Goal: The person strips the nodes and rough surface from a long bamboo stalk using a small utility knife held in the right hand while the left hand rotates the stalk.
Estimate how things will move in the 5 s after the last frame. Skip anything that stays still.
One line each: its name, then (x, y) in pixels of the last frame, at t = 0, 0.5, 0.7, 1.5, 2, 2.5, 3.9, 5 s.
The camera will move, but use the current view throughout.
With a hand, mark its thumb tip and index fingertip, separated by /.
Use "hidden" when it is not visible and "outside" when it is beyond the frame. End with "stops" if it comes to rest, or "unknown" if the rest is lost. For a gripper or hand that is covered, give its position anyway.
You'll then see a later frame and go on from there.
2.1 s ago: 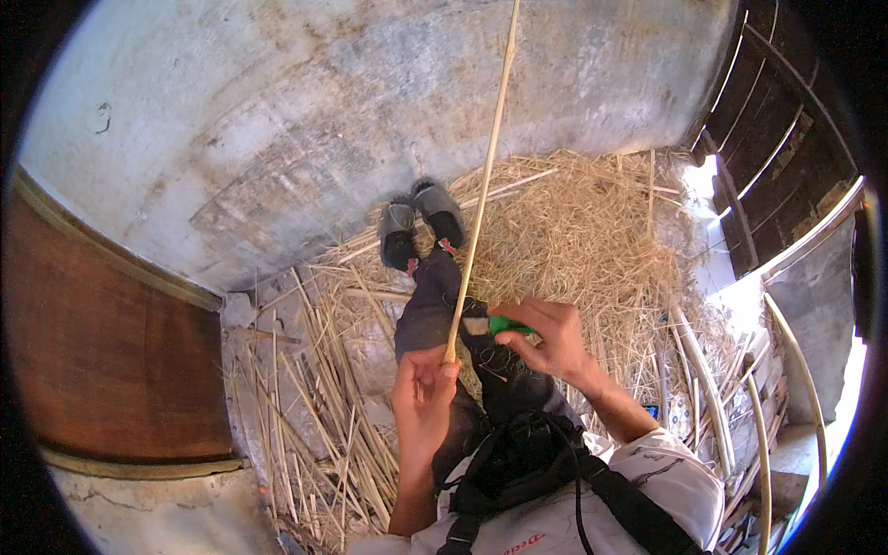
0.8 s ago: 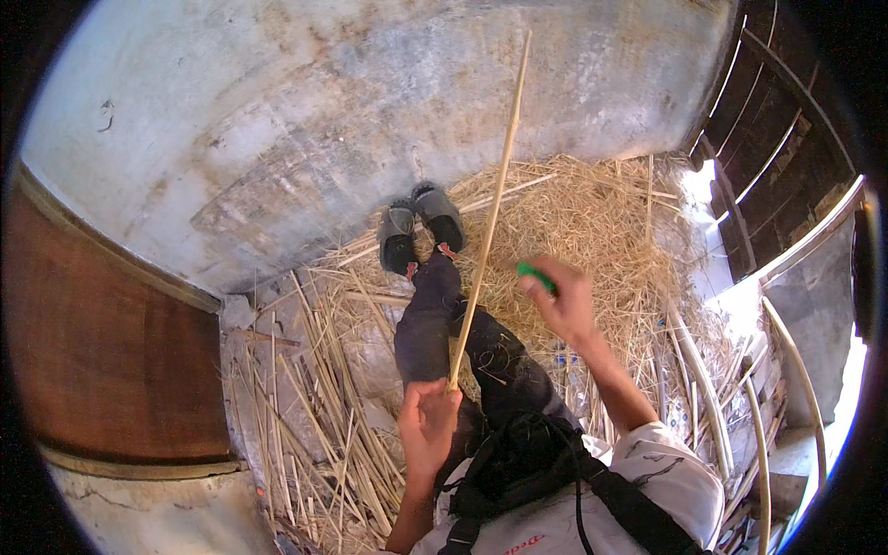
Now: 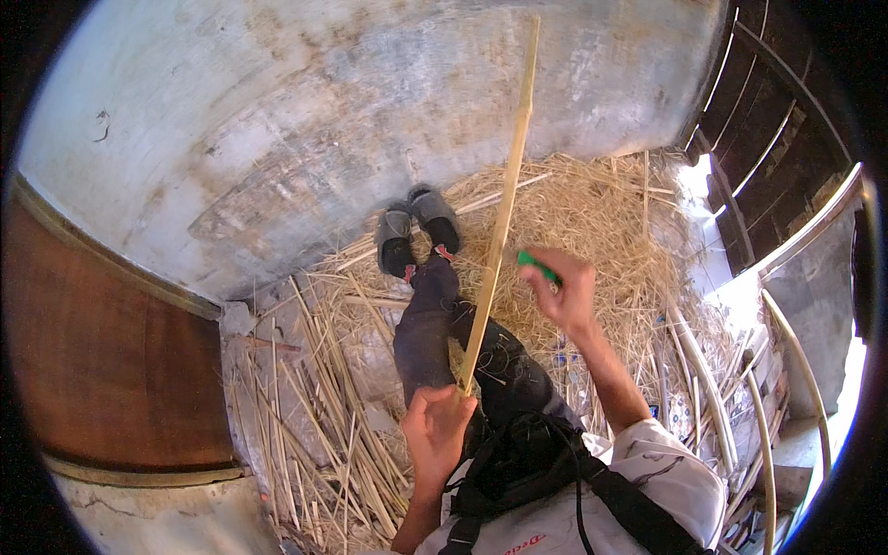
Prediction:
long bamboo strip: (505, 208) (490, 187) (491, 187) (545, 269) (490, 208) (489, 191) (486, 250) (471, 212)
green utility knife: (534, 265) (495, 338) (488, 354) (539, 201) (507, 312) (486, 348) (526, 201) (496, 307)
left hand: (470, 402)/(453, 394) (458, 385)/(447, 381) (460, 384)/(445, 380) (478, 434)/(460, 426) (444, 387)/(452, 389) (450, 375)/(450, 380) (444, 421)/(443, 422) (455, 339)/(469, 365)
right hand: (521, 269)/(529, 249) (486, 349)/(489, 326) (479, 369)/(482, 343) (532, 208)/(542, 208) (501, 315)/(500, 309) (479, 360)/(485, 336) (525, 200)/(517, 203) (488, 322)/(489, 294)

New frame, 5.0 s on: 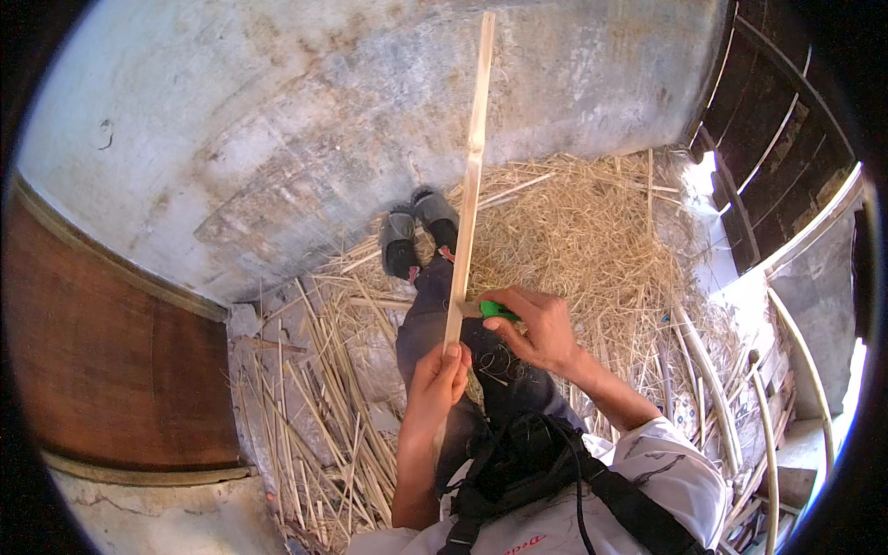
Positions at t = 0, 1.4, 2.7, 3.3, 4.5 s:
long bamboo strip: (468, 215) (483, 221) (461, 263) (481, 314) (497, 261)
green utility knife: (493, 309) (496, 329) (501, 260) (615, 191) (548, 256)
left hand: (453, 340)/(466, 366) (447, 376)/(457, 406) (430, 406)/(435, 434) (419, 424)/(417, 436) (448, 413)/(456, 431)
right hand: (484, 324)/(486, 297) (488, 344)/(492, 316) (492, 272)/(495, 253) (606, 200)/(605, 194) (512, 256)/(521, 253)

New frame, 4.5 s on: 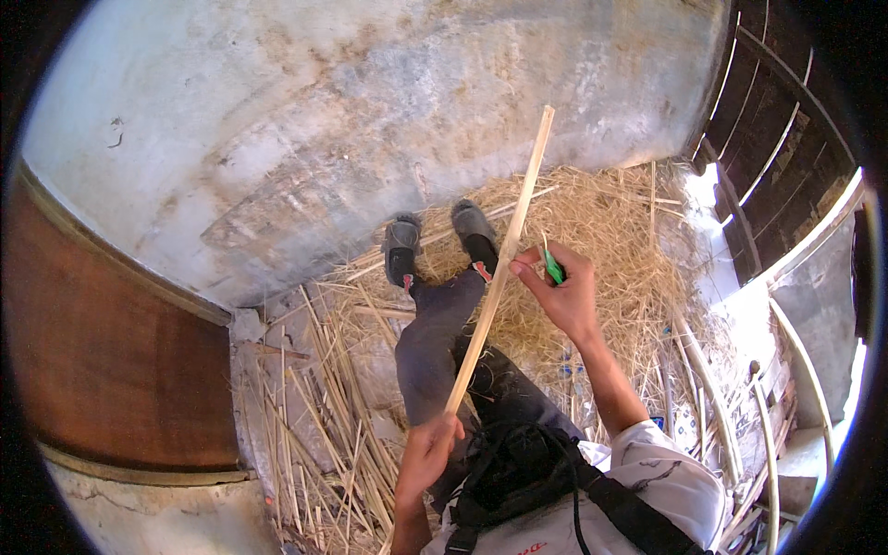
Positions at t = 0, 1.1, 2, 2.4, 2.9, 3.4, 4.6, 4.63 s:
long bamboo strip: (502, 271) (500, 238) (504, 218) (507, 251) (517, 242) (560, 249) (506, 201) (506, 201)
green utility knife: (552, 266) (538, 315) (516, 320) (550, 258) (521, 298) (592, 234) (506, 347) (506, 348)
left hand: (451, 419)/(459, 437) (462, 377)/(478, 395) (463, 382)/(473, 405) (466, 406)/(473, 434) (477, 395)/(488, 401) (468, 428)/(468, 401) (458, 377)/(479, 390) (457, 378)/(478, 391)
right hand: (518, 266)/(526, 263) (524, 327)/(522, 304) (509, 338)/(515, 305) (537, 264)/(542, 245) (503, 300)/(491, 306) (580, 213)/(557, 219) (501, 364)/(501, 331) (501, 364)/(501, 331)

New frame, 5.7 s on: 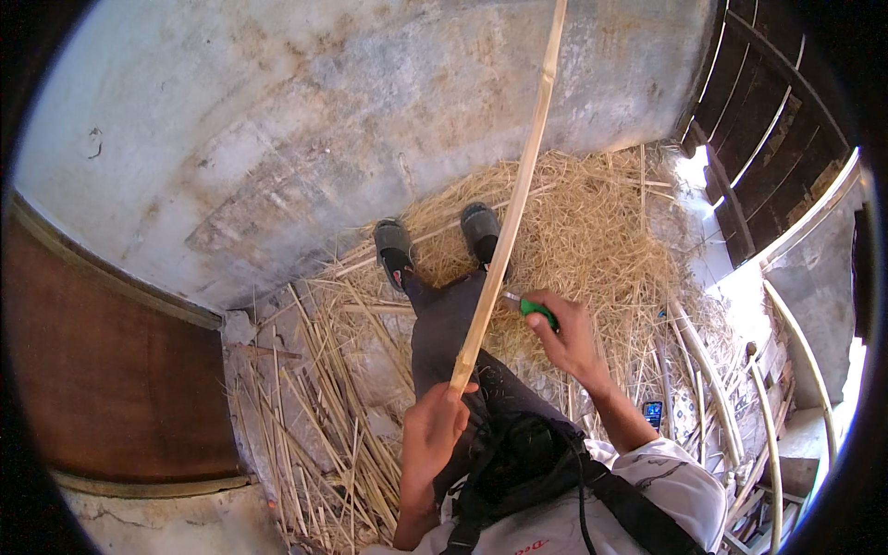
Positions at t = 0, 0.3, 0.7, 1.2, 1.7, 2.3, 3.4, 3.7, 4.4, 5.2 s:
long bamboo strip: (518, 201) (517, 204) (510, 203) (508, 203) (496, 207) (491, 221) (484, 218) (496, 183) (507, 186) (569, 236)
green utility knife: (533, 309) (505, 357) (506, 354) (513, 328) (507, 314) (514, 285) (541, 253) (505, 329) (504, 340) (589, 226)
left hand: (453, 390)/(473, 387) (456, 387)/(476, 386) (457, 391)/(476, 390) (451, 399)/(469, 403) (446, 405)/(461, 409) (442, 417)/(458, 426) (441, 399)/(457, 392) (454, 385)/(463, 367) (461, 385)/(468, 369) (474, 428)/(474, 413)
right hand: (525, 316)/(526, 300) (498, 371)/(500, 342) (498, 368)/(501, 337) (498, 348)/(503, 320) (497, 329)/(501, 301) (508, 295)/(509, 273) (541, 257)/(531, 249) (501, 342)/(502, 321) (501, 357)/(508, 329) (585, 231)/(583, 231)

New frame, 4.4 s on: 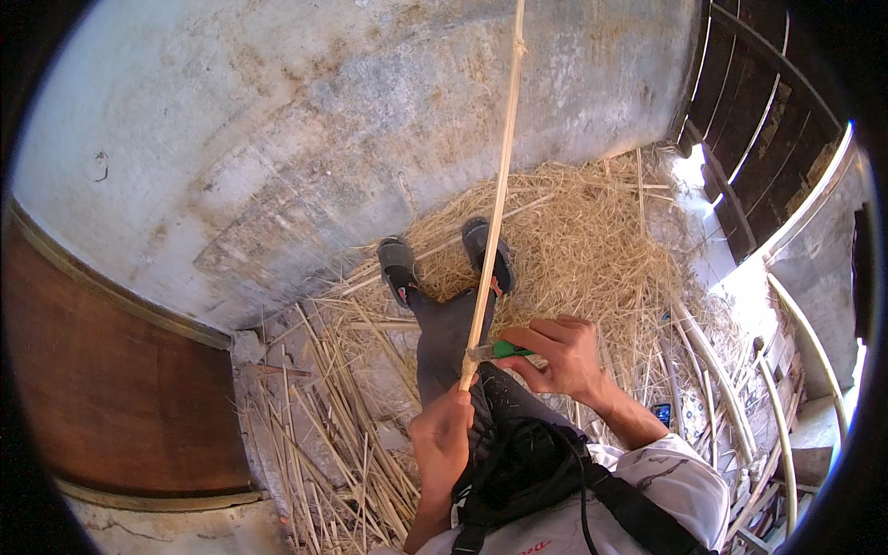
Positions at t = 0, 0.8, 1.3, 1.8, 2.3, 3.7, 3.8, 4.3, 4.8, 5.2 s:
long bamboo strip: (499, 201) (563, 246) (497, 209) (493, 207) (493, 210) (529, 242) (515, 238) (512, 202) (508, 202) (505, 205)
green utility knife: (502, 350) (583, 234) (501, 357) (496, 348) (500, 330) (560, 278) (550, 287) (508, 332) stops
left hand: (462, 394)/(469, 379) (477, 436)/(477, 422) (461, 409)/(472, 394) (460, 411)/(464, 394) (459, 416)/(458, 398) (487, 380)/(511, 377) (484, 375)/(505, 371) (475, 362)/(491, 351) (476, 371)/(484, 355) (476, 378)/(485, 364)
right hand: (500, 366)/(506, 338) (579, 239)/(578, 240) (495, 373)/(500, 347) (492, 366)/(499, 338) (497, 341)/(504, 316) (518, 292)/(516, 275) (523, 292)/(522, 276) (503, 347)/(509, 324) (505, 342)/(511, 320) (505, 337)/(511, 317)

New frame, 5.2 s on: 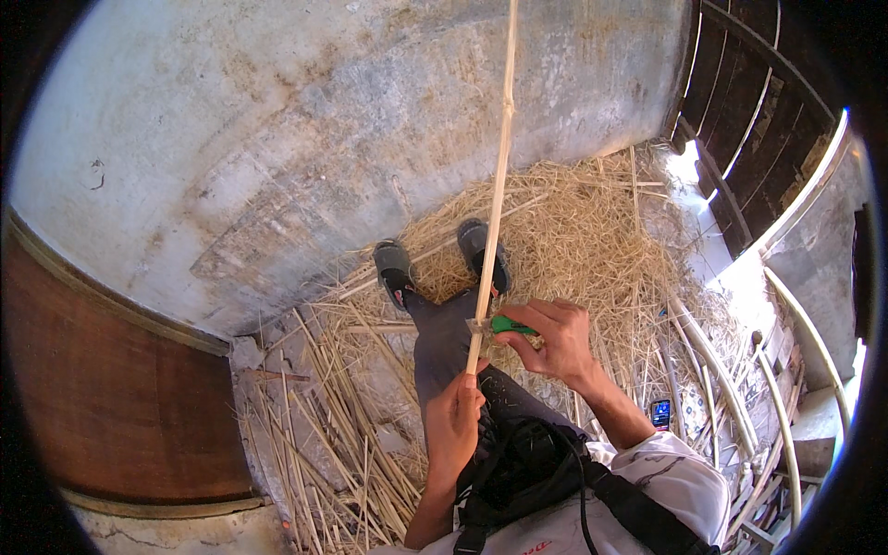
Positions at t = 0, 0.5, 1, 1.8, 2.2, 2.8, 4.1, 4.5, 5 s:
long bamboo strip: (497, 205) (488, 224) (513, 265) (518, 239) (512, 235) (534, 210) (522, 238) (514, 220) (520, 221)
green utility knife: (504, 325) (507, 303) (568, 237) (541, 288) (535, 311) (504, 342) (538, 306) (505, 358) (508, 356)
left hand: (472, 377)/(481, 363) (464, 397)/(477, 383) (467, 424)/(484, 414) (465, 402)/(473, 388) (457, 368)/(493, 377) (464, 354)/(478, 371) (472, 405)/(474, 413) (467, 392)/(479, 402) (472, 395)/(482, 407)
right hand: (500, 336)/(505, 316) (499, 314)/(504, 291) (569, 231)/(558, 232) (510, 296)/(507, 289) (503, 319)/(498, 314) (497, 357)/(492, 328) (525, 319)/(520, 293) (496, 375)/(493, 344) (501, 373)/(506, 339)

